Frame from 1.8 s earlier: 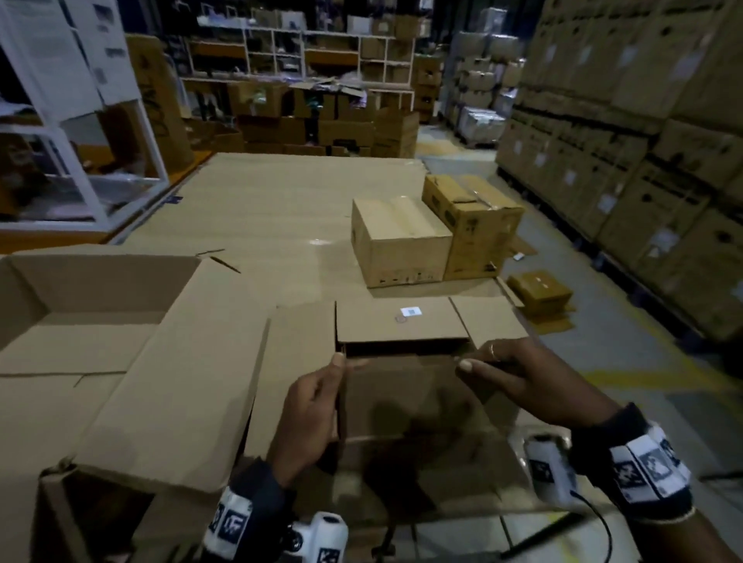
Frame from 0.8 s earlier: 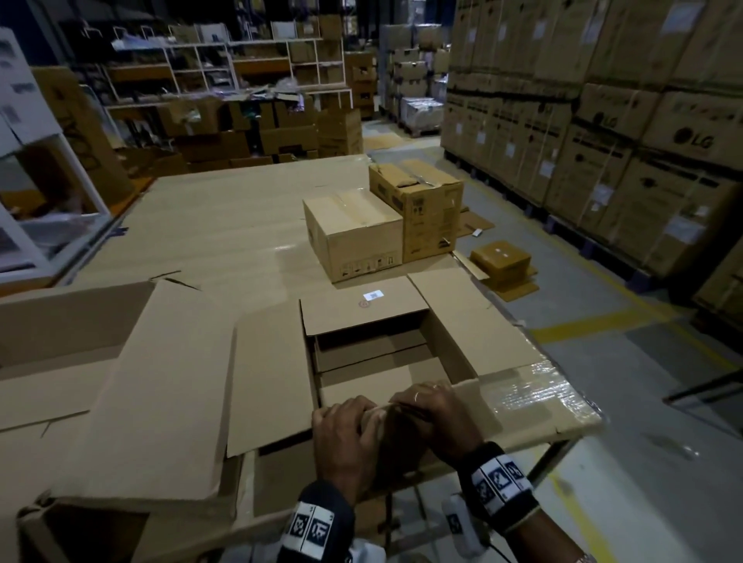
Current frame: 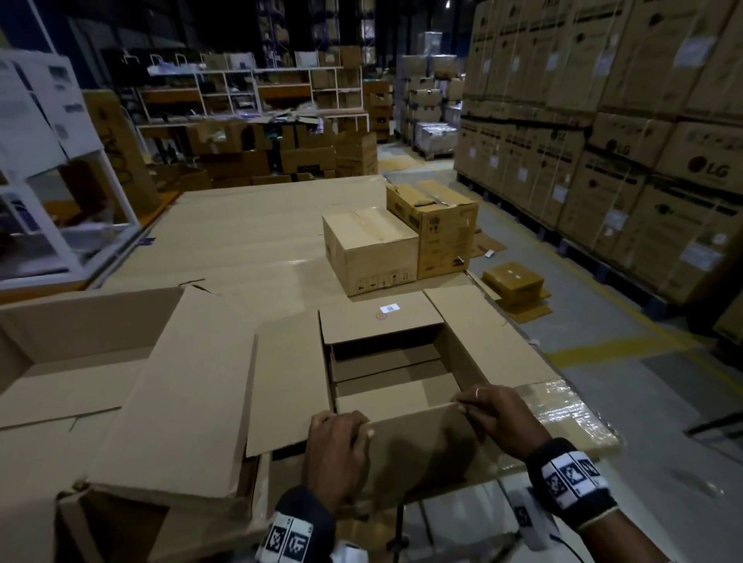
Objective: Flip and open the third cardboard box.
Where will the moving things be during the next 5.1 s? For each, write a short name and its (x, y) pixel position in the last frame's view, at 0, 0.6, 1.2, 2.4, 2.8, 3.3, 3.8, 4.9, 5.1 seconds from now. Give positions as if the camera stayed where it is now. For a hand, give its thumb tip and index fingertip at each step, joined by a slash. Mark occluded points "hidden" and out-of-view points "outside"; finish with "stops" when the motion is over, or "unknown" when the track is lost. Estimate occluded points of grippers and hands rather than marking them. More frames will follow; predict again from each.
plain brown open cardboard box: (395, 381) (396, 369) (388, 340) (386, 358) (388, 356) (406, 370) (405, 375) (413, 361) (408, 358)
left hand: (371, 430)/(372, 434) (388, 357)/(380, 335) (382, 319)/(364, 273) (351, 311)/(351, 315) (370, 304)/(350, 281) (369, 418)/(331, 385) (324, 421)/(268, 395) (343, 359)/(327, 334) (307, 378)/(315, 348)
right hand: (461, 406)/(448, 406) (407, 329)/(396, 319) (393, 301)/(384, 266) (397, 295)/(391, 300) (397, 304)/(390, 282) (489, 414)/(486, 378) (488, 405)/(508, 361) (469, 336)/(471, 325) (477, 327)/(475, 333)

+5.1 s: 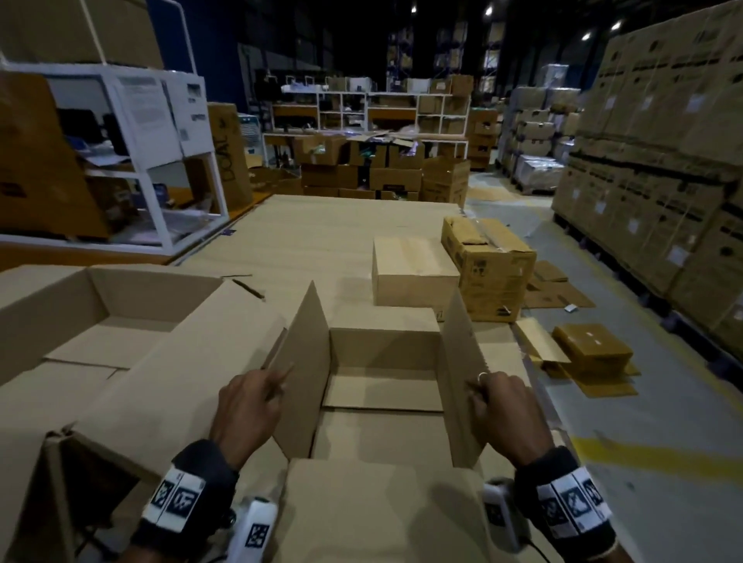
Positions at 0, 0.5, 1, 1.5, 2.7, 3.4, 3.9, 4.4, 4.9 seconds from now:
plain brown open cardboard box: (383, 404) (341, 358) (294, 308) (191, 275) (201, 373) (217, 361) (223, 358) (205, 359) (202, 356)
left hand: (277, 394)/(294, 366) (223, 340)/(238, 306) (73, 296)/(84, 256) outside outside outside outside outside outside
right hand: (473, 392)/(468, 399) (440, 354)/(437, 361) (345, 316)/(336, 282) (110, 300)/(100, 265) (68, 339)/(70, 331) (86, 356)/(83, 349) (113, 377)/(123, 361) outside outside

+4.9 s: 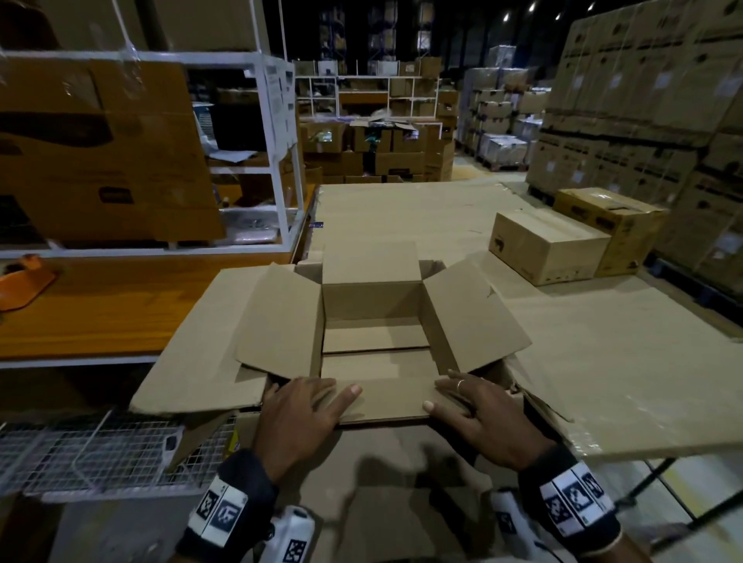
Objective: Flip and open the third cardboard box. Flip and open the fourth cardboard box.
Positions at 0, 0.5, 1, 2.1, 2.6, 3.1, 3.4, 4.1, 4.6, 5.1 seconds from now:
plain brown open cardboard box: (376, 342) (378, 341) (300, 338) stops
pale taped cardboard box with labels: (548, 245) (548, 245) (548, 245) (548, 245) (548, 245) (550, 250) (530, 253) (549, 272) (600, 315) (623, 328)
left hand: (355, 388)/(338, 387) (396, 389)/(372, 363) (552, 374)/(537, 351) (684, 342)/(651, 317) (606, 268)/(590, 250) (566, 241)/(559, 231) (533, 245)/(541, 232) (571, 250)/(563, 237) (632, 296)/(627, 275) (670, 315)/(642, 296)
right hand: (431, 405)/(436, 387) (443, 401)/(447, 376) (585, 389)/(584, 361) outside (676, 265)/(675, 248) (621, 236)/(619, 225) (597, 242)/(597, 231) (627, 242)/(617, 237) (700, 291)/(689, 281) (734, 317)/(725, 303)

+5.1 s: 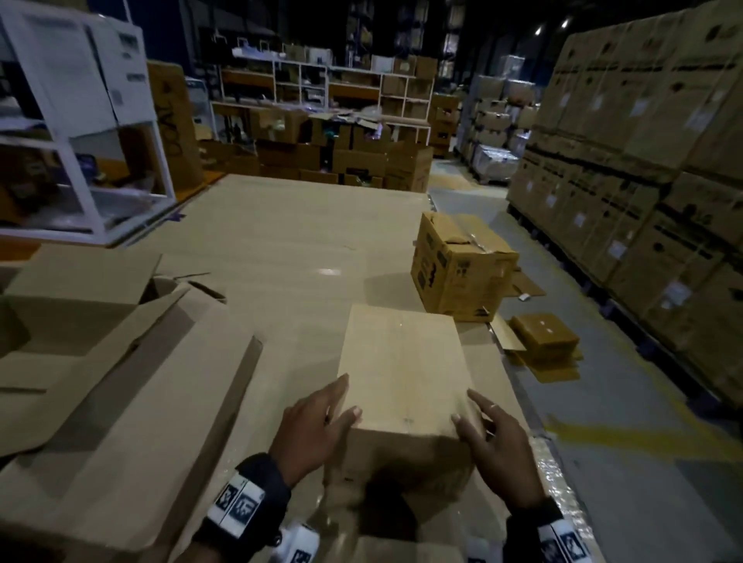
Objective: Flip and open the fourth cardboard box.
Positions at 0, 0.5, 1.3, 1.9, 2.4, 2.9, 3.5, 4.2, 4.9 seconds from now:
pale taped cardboard box with labels: (404, 397) (409, 403) (405, 413) (431, 441) (454, 494) (421, 490) (404, 434) (403, 445) (421, 428)
left hand: (357, 407)/(349, 371) (366, 459)/(328, 400) (367, 526)/(344, 480) (391, 385)/(386, 348) outside/(379, 480) outside/(348, 475) (360, 558)/(357, 492) (365, 416)/(376, 391) (461, 366)/(495, 356)
right hand: (453, 420)/(463, 395) (462, 468)/(473, 451) (455, 529)/(463, 512) (496, 384)/(490, 355) outside/(544, 466) outside/(505, 498) (468, 537)/(482, 483) (430, 493)/(433, 447) (520, 416)/(540, 382)

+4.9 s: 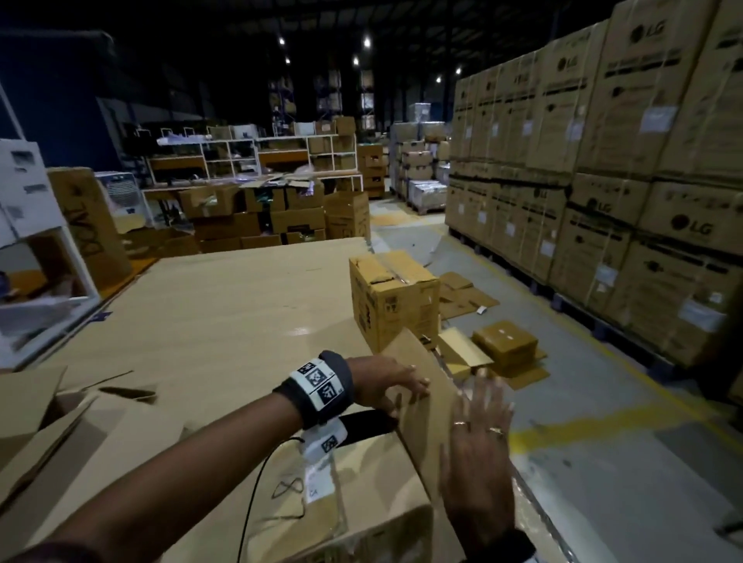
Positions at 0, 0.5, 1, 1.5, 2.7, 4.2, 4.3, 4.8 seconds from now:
pale taped cardboard box with labels: (360, 488) (352, 475) (350, 473) (356, 476) (295, 498) (329, 501) (330, 503) (316, 495)
left hand: (389, 408)/(421, 388) (390, 425)/(404, 421) (385, 416)/(397, 417) (378, 412)/(384, 396) (231, 521)/(175, 459) (251, 503)/(251, 503) (256, 504)/(253, 498) (278, 462)/(271, 433)
right hand: (448, 446)/(459, 405) (409, 476)/(418, 485) (402, 469)/(403, 455) (400, 463)/(396, 445) (265, 463)/(235, 427) (249, 472)/(245, 450) (254, 470)/(247, 447) (329, 449)/(342, 443)

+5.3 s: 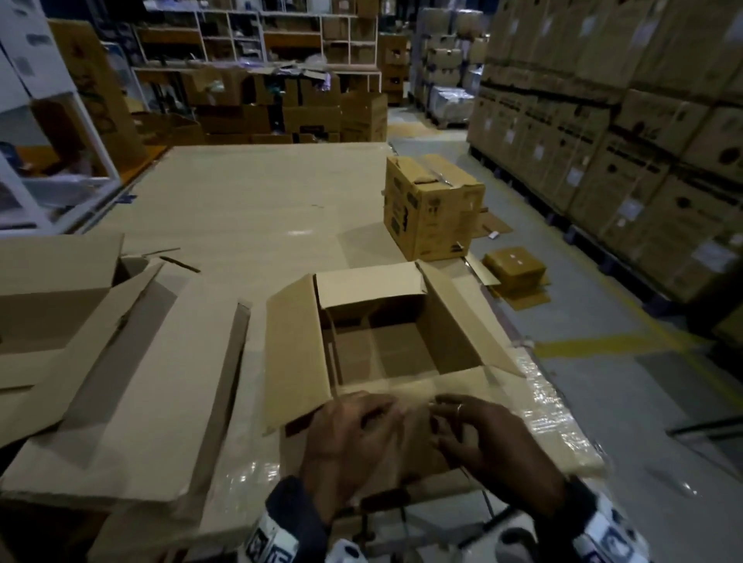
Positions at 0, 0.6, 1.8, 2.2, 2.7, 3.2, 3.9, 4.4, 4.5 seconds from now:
pale taped cardboard box with labels: (385, 358) (380, 350) (384, 355) (397, 345) (387, 328) (378, 326) (379, 332) (387, 329) (386, 327)
left hand: (402, 405)/(403, 400) (386, 386)/(387, 386) (362, 389)/(361, 383) (363, 299)/(354, 297) (360, 277)/(355, 247) (351, 276)/(354, 268) (335, 276)/(337, 271) (330, 263)/(329, 257) (324, 277)/(325, 269)
right hand: (436, 442)/(428, 422) (407, 400)/(393, 389) (432, 370)/(423, 367) (375, 269)/(380, 276) (378, 273)/(374, 255) (373, 272)/(368, 269) (403, 263)/(400, 262) (436, 262)/(433, 257) (446, 277)/(441, 272)

